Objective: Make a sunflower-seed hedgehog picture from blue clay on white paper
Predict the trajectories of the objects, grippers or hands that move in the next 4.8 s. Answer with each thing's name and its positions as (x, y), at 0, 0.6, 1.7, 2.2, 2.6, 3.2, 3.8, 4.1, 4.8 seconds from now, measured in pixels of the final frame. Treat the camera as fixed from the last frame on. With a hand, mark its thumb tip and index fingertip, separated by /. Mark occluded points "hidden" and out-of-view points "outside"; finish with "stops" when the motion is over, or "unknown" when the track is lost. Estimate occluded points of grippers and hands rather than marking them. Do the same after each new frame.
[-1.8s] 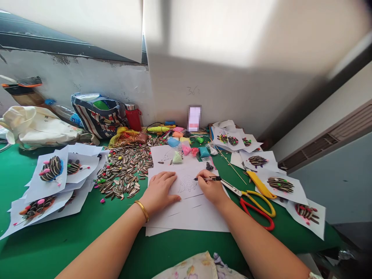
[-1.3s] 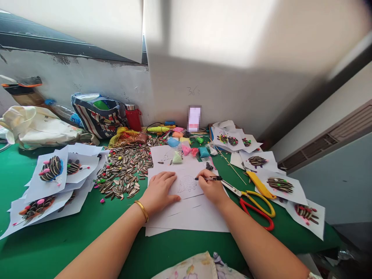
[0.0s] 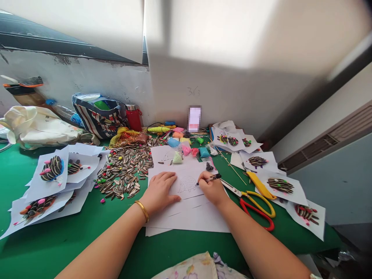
black pen: (209, 179) (209, 178) (207, 178) (210, 176) (207, 178) (206, 174) (201, 177) (203, 175) (205, 178)
left hand: (179, 199)/(179, 178) (179, 199)/(179, 178) (179, 198)/(178, 178) (179, 198)/(178, 178) (178, 197)/(178, 177) (176, 192)/(178, 176) stops
right hand: (202, 182)/(199, 184) (202, 178)/(199, 181) (199, 177)/(196, 179) (201, 174)/(198, 175) (198, 175)/(195, 173) (201, 173)/(198, 167) (208, 177)/(196, 168) (208, 176)/(197, 171) (210, 168)/(213, 162)

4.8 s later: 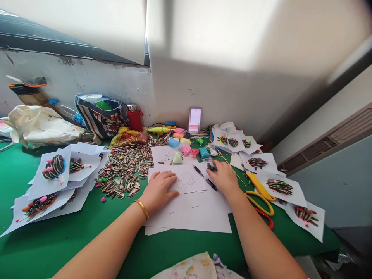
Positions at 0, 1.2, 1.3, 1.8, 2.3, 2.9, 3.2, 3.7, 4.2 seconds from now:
small clear bag of white clay: (212, 150) (212, 150) (212, 151) (213, 149) (183, 177) (182, 180) (178, 182) (181, 183) (182, 188)
left hand: (177, 192)/(179, 179) (176, 193)/(178, 179) (175, 193)/(178, 179) (175, 193)/(178, 179) (178, 180)/(179, 176) (181, 184)/(178, 178) (182, 184)/(179, 182) (177, 180)/(176, 182) (183, 186)/(177, 188)
right hand: (210, 169)/(213, 163) (216, 149)/(217, 149) (216, 149)/(217, 149) (217, 149)/(215, 152) (188, 175)/(187, 178) (187, 179)/(185, 180) (182, 184)/(182, 185) (183, 188)/(182, 181) (182, 192)/(181, 189)

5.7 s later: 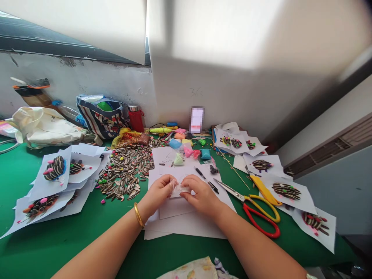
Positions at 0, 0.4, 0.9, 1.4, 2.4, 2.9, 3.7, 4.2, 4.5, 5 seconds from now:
left hand: (178, 182)/(176, 187) (182, 189)/(179, 187) (182, 190)/(179, 188) (181, 189)/(179, 189) (176, 186)/(182, 186) (180, 187)/(181, 189) (183, 191)/(184, 188) (182, 190)/(182, 188) (182, 189)/(180, 190) (181, 188)/(182, 185)
right hand: (183, 194)/(181, 189) (182, 194)/(182, 188) (183, 192)/(183, 192) (182, 192)/(180, 189) (184, 193)/(184, 183) (186, 188)/(184, 187) (190, 190)/(187, 191) (189, 190)/(190, 193) (187, 192)/(185, 192) (187, 190)/(185, 188)

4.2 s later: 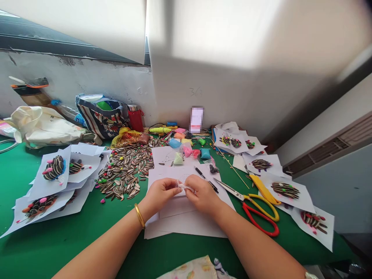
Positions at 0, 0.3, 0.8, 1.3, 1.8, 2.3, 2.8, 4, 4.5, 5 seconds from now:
small clear bag of white clay: (184, 188) (184, 190) (184, 187) (185, 185) (183, 183) (184, 181) (186, 183) hidden (230, 168) (230, 168)
left hand: (182, 190)/(182, 187) (182, 189)/(180, 189) (180, 188)/(182, 184) (179, 187)/(181, 185) (175, 178)/(177, 174) (175, 177)/(172, 176) (171, 174)/(173, 168) (171, 175)/(174, 170) (172, 176)/(173, 170) (169, 173)/(172, 175)
right hand: (189, 189)/(189, 193) (186, 191)/(184, 191) (187, 190)/(185, 187) (189, 188)/(187, 185) (187, 186)/(188, 185) (187, 186)/(188, 185) (186, 187)/(187, 186) (216, 164)/(215, 156) (204, 177)/(201, 172) (203, 175)/(198, 171)

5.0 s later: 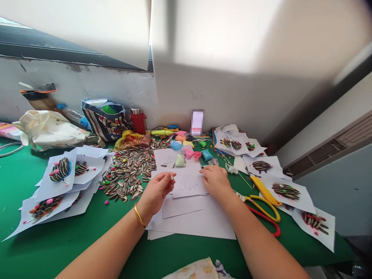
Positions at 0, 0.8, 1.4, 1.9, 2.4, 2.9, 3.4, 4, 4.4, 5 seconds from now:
small clear bag of white clay: (232, 169) (232, 169) (226, 165) (187, 180) (184, 184) (186, 189) stops
left hand: (172, 174)/(174, 176) (179, 180)/(180, 181) (176, 178)/(177, 178) (179, 181)/(180, 179) (181, 184)/(179, 183) (183, 188)/(183, 188) (183, 190)/(182, 191) (183, 190)/(183, 191) (180, 186)/(183, 184) (182, 189)/(184, 191)
right hand: (205, 176)/(200, 173) (187, 187)/(184, 179) (230, 170)/(228, 169) (189, 184)/(188, 179) (188, 186)/(185, 185) (182, 191)/(182, 186) (185, 189)/(187, 193) (188, 189)/(189, 195) (185, 190)/(190, 194) (184, 191)/(187, 191)

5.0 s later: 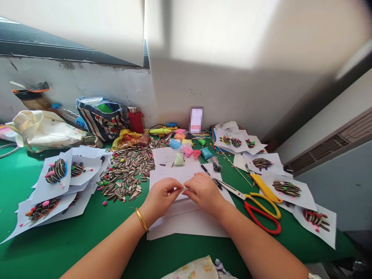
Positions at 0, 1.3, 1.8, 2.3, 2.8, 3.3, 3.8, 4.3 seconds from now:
small clear bag of white clay: (184, 188) hidden (226, 163) stops
small piece of white clay: hidden (173, 181) (177, 182) (179, 184) (181, 186) (183, 188) (182, 185) (184, 185)
left hand: (181, 189)/(183, 191) (173, 175)/(177, 179) (176, 179)/(179, 180) (178, 180)/(182, 185) (182, 185)/(185, 192) (181, 185)/(183, 190) (183, 186)/(181, 184) (185, 188)/(184, 183)
right hand: (183, 190)/(186, 191) (214, 170)/(208, 159) (187, 188)/(180, 178) (183, 187)/(178, 185) (182, 189)/(178, 187) (181, 193)/(179, 180) (183, 192)/(183, 183) (187, 186)/(184, 187)

